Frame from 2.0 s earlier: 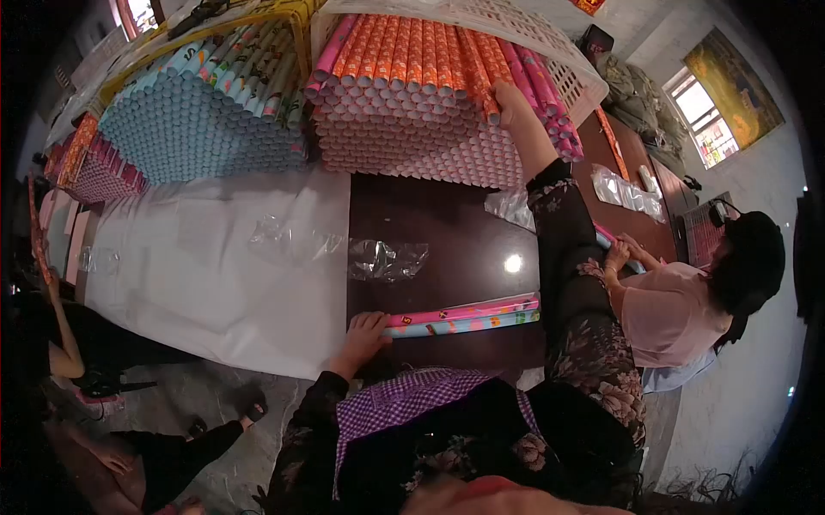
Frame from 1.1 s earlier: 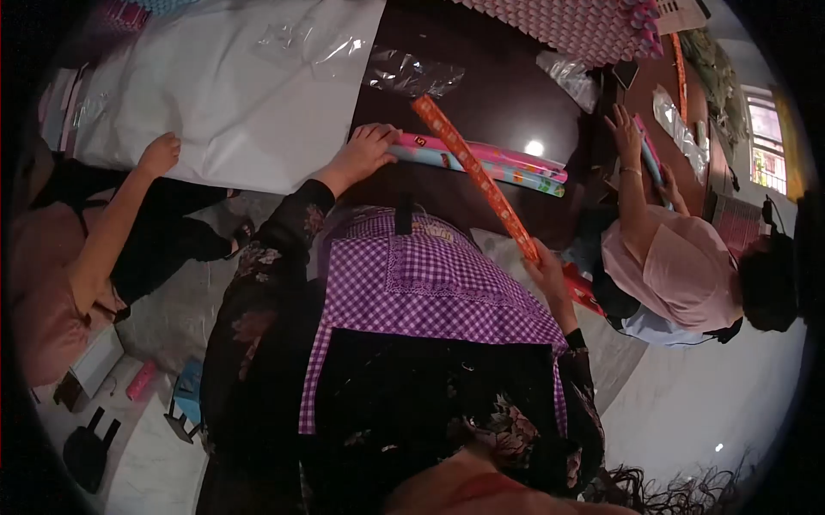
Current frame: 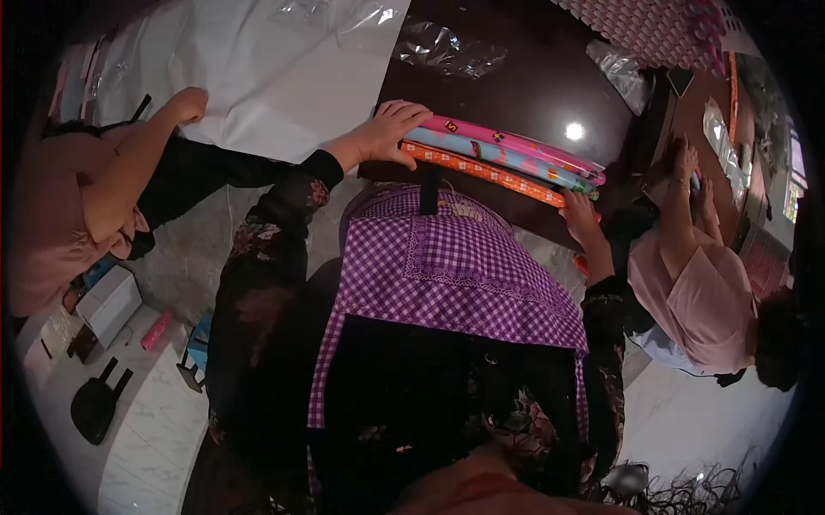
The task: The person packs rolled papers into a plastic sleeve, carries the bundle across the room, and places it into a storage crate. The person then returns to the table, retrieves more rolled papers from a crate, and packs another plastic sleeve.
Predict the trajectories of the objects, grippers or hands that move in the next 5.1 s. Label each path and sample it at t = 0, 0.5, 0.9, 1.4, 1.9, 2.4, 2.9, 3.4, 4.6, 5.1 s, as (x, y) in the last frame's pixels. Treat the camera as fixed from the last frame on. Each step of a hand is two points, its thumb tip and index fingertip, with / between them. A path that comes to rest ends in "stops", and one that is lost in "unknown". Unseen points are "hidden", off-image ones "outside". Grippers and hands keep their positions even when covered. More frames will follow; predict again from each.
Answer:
orange patterned paper roll: (487, 173) (500, 170) (504, 167) (494, 164) (495, 167) (496, 165) (497, 165) (496, 166) (499, 167) (503, 167)
left hand: (415, 161)/(429, 114) (415, 158)/(430, 114) (416, 156)/(429, 114) (394, 124)/(385, 101) (401, 137)/(386, 123) (400, 141)/(394, 98) (396, 140)/(403, 107) (400, 145)/(404, 110) (407, 127)/(395, 106) (410, 125)/(405, 102)
right hand: (560, 212)/(563, 189) (557, 200)/(565, 184) (479, 180)/(490, 134) (451, 164)/(452, 115) (452, 167)/(451, 117) (454, 166)/(453, 116) (455, 164)/(452, 117) (450, 165)/(444, 115) stops

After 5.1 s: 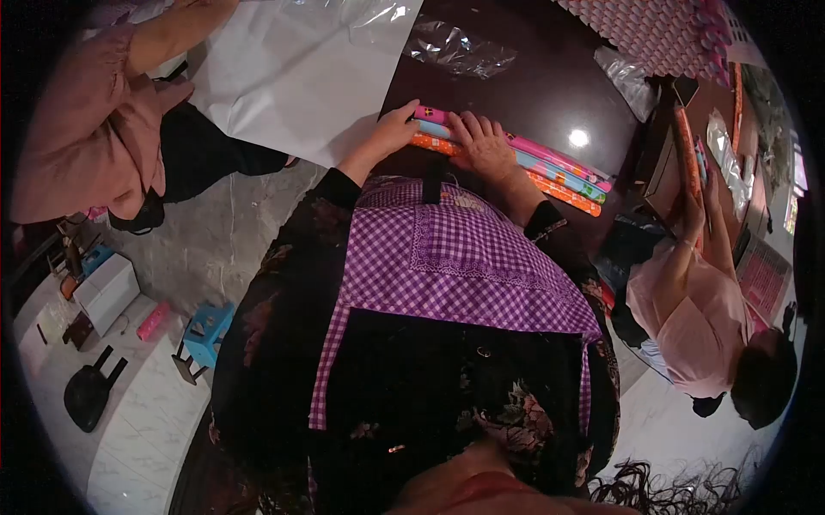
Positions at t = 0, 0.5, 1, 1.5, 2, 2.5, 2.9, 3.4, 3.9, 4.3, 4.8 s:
orange patterned paper roll: (509, 167) (508, 167) (511, 172) (515, 172) (523, 178) (520, 180) (521, 166) (524, 159) (529, 147) stops
pink patterned paper roll: (517, 142) (518, 143) (519, 145) (522, 144) (532, 153) (531, 153) (534, 143) (538, 135) (546, 129) stops
light blue patterned paper roll: (513, 154) (512, 154) (516, 159) (518, 160) (527, 166) (526, 166) (527, 155) (531, 146) (538, 139) stops
clear plastic sleeve: (458, 50) (458, 50) (458, 50) (458, 50) (458, 50) (450, 54) (405, 62) (414, 68) (412, 75) stops
left hand: (418, 122)/(414, 100) (411, 119)/(408, 120) (420, 118)/(407, 93) (439, 152)/(445, 113) (487, 114)/(476, 87) (481, 63)/(479, 55) (421, 71)/(421, 64) (419, 83)/(420, 75) (416, 92)/(414, 84) (414, 94)/(410, 84) (424, 116)/(427, 94)

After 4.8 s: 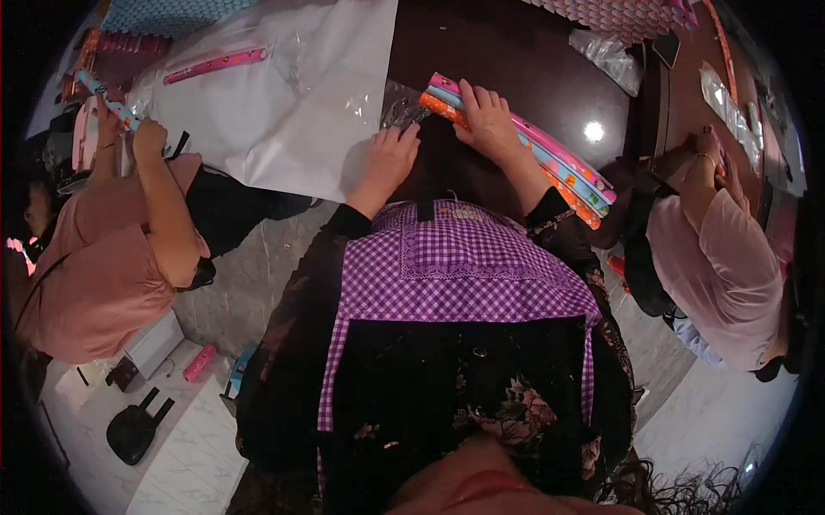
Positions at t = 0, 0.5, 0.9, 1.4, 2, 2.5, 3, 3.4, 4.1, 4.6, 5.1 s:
orange patterned paper roll: (516, 152) (515, 154) (514, 155) (513, 158) (513, 158) (514, 167) (514, 166) (516, 167) (516, 161) (517, 168) (521, 174)
pink patterned paper roll: (528, 129) (526, 130) (525, 131) (524, 134) (523, 134) (523, 144) (523, 142) (525, 141) (526, 140) (525, 142) (530, 147)
light blue patterned paper roll: (522, 140) (520, 142) (520, 143) (519, 147) (518, 145) (519, 156) (519, 153) (521, 154) (521, 151) (521, 155) (525, 162)
clear plastic sleeve: (398, 107) (397, 98) (396, 97) (397, 99) (400, 107) (405, 101) (409, 92) (406, 99) (405, 112) (402, 113) (407, 108)
left hand: (412, 143)/(410, 122) (402, 118)/(398, 107) (394, 113)/(394, 106) (394, 117)/(396, 108) (418, 137)/(414, 132) (410, 123)/(406, 114) (411, 115)/(408, 112) (419, 126)/(414, 120) (430, 145)/(426, 133) (433, 137)/(440, 110) (439, 147)/(448, 112)
right hand: (459, 125)/(464, 81) (459, 128)/(461, 84) (457, 132)/(459, 88) (457, 135)/(457, 92) (459, 138)/(460, 92) (460, 152)/(457, 110) (460, 147)/(456, 106) (459, 142)/(458, 104) (459, 139)/(457, 102) (453, 141)/(451, 107) (522, 189)/(535, 138)

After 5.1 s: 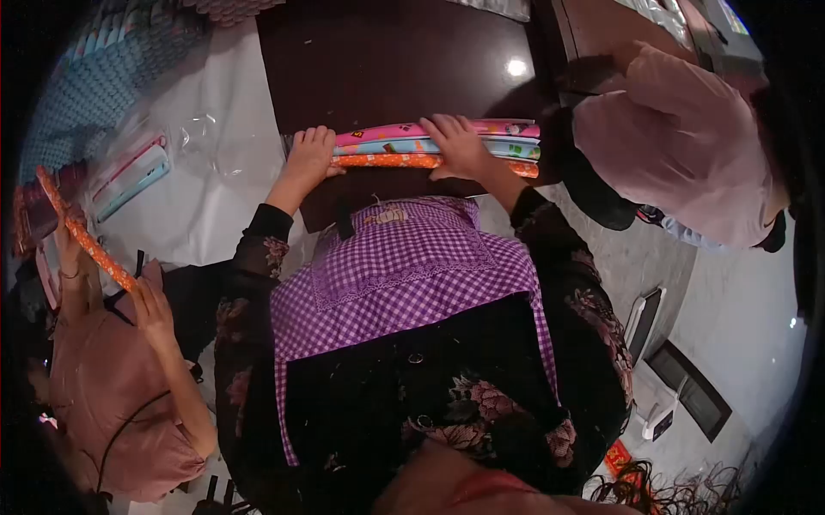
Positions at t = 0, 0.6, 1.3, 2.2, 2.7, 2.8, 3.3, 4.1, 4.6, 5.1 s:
orange patterned paper roll: (428, 161) (413, 160) (427, 153) (424, 150) (411, 137) (399, 130) (353, 108) (365, 117) (373, 124) (362, 116)
pink patterned paper roll: (425, 130) (417, 132) (436, 128) (432, 124) (425, 113) (412, 106) (369, 85) (378, 91) (384, 99) (373, 89)
light blue patterned paper roll: (427, 147) (414, 146) (433, 141) (428, 137) (419, 126) (406, 118) (362, 97) (371, 104) (380, 112) (368, 103)
clear plastic sleeve: (297, 145) (295, 153) (303, 115) (297, 86) (295, 68) (291, 67) (292, 71) (319, 84) (330, 92) (336, 88)
left hand: (339, 170)/(332, 134) (350, 175)/(347, 125) (403, 157)/(423, 111) (382, 145)/(389, 94) (407, 146)/(417, 96) (408, 145)/(417, 96) (409, 148)/(420, 98) (404, 153)/(424, 103) (432, 167)/(446, 115) (441, 166)/(456, 115)
right hand: (436, 175)/(425, 119) (497, 165)/(496, 123) (499, 183)/(516, 148) (492, 192)/(511, 155) (481, 181)/(497, 142) (473, 176)/(489, 137) (427, 153)/(444, 111) (462, 185)/(487, 139) (469, 193)/(497, 147) (459, 178)/(483, 135)

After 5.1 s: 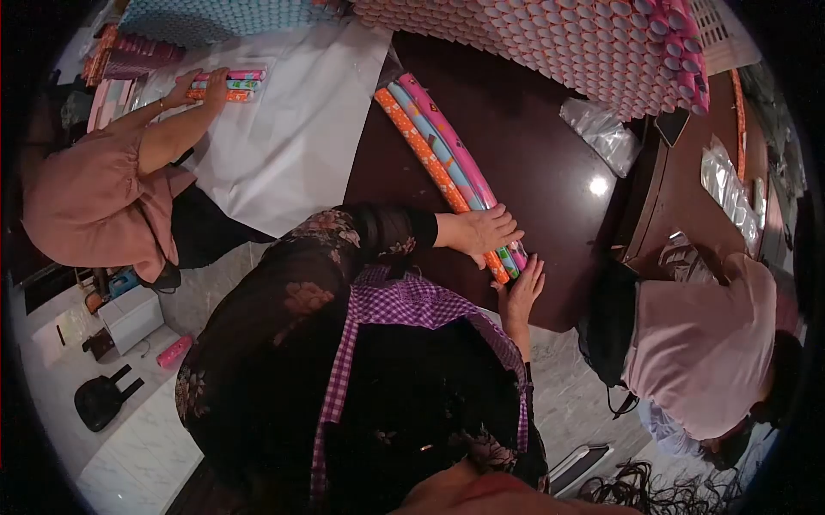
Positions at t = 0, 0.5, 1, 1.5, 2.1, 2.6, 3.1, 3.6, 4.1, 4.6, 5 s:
orange patterned paper roll: (445, 183) (455, 187) (466, 213) (463, 207) (441, 174) (439, 170) (452, 221) (455, 226) (447, 226) (445, 219) (443, 217)
pink patterned paper roll: (468, 165) (480, 173) (490, 197) (484, 190) (465, 157) (464, 154) (477, 204) (480, 207) (467, 201) stops
light blue patterned paper roll: (456, 174) (467, 181) (478, 206) (473, 198) (453, 166) (452, 162) (465, 212) (468, 216) (457, 214) (456, 209) (455, 207)
clear plastic sleeve: (438, 145) (447, 152) (459, 177) (456, 175) (452, 165) (452, 162) (464, 211) (468, 216) (457, 214) (456, 209) (455, 207)
left hand: (482, 266)/(520, 231) (458, 229)/(508, 197) (472, 243)/(509, 209) (477, 250)/(513, 216) (477, 253)/(515, 216) (477, 253)/(514, 217) (498, 294)/(525, 269) (406, 146)/(384, 120) (404, 176)/(391, 134) (427, 229)/(461, 182) (432, 230)/(465, 189)
right hand: (491, 281)/(531, 258) (503, 289)/(538, 270) (543, 300)/(544, 290) (539, 295)/(535, 288) (523, 265)/(517, 258) (521, 258)/(513, 250) (539, 305)/(533, 301) (539, 306)/(534, 302) (529, 298)/(535, 292) (537, 301)/(539, 293) (540, 295)/(535, 296)

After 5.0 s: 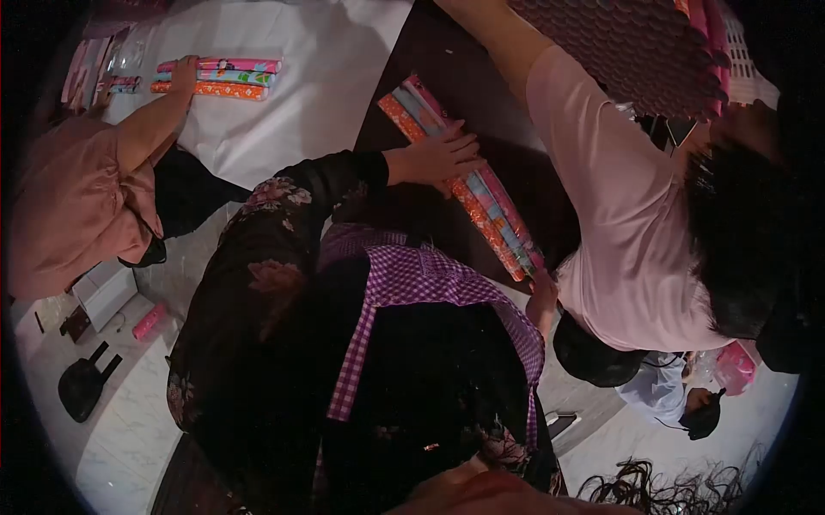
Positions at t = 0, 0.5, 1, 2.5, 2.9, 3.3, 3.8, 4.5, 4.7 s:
orange patterned paper roll: (456, 185) (478, 213) (467, 199) (457, 190) (455, 188) (454, 189) (455, 187) (455, 189) (458, 193)
pink patterned paper roll: (481, 167) (518, 227) (493, 189) (480, 169) (478, 168) (476, 167) (476, 165) (479, 167) (482, 172)
light blue patterned paper roll: (469, 176) (493, 211) (481, 192) (469, 180) (467, 178) (465, 178) (465, 177) (467, 179) (470, 183)
clear plastic sleeve: (469, 176) (492, 213) (481, 192) (469, 180) (467, 178) (465, 178) (465, 177) (469, 180) (472, 184)
left hand: (447, 199)/(484, 162) (437, 204)/(460, 167) (451, 207)/(479, 173) (455, 204)/(487, 168) stops
right hand: (543, 269)/(536, 269) (533, 276)/(531, 270) (536, 270)/(530, 275) (543, 261)/(538, 263) (545, 253)/(540, 260) (545, 250)/(546, 262) (547, 247)/(543, 256) (525, 271)/(517, 278) (526, 270)/(519, 277)

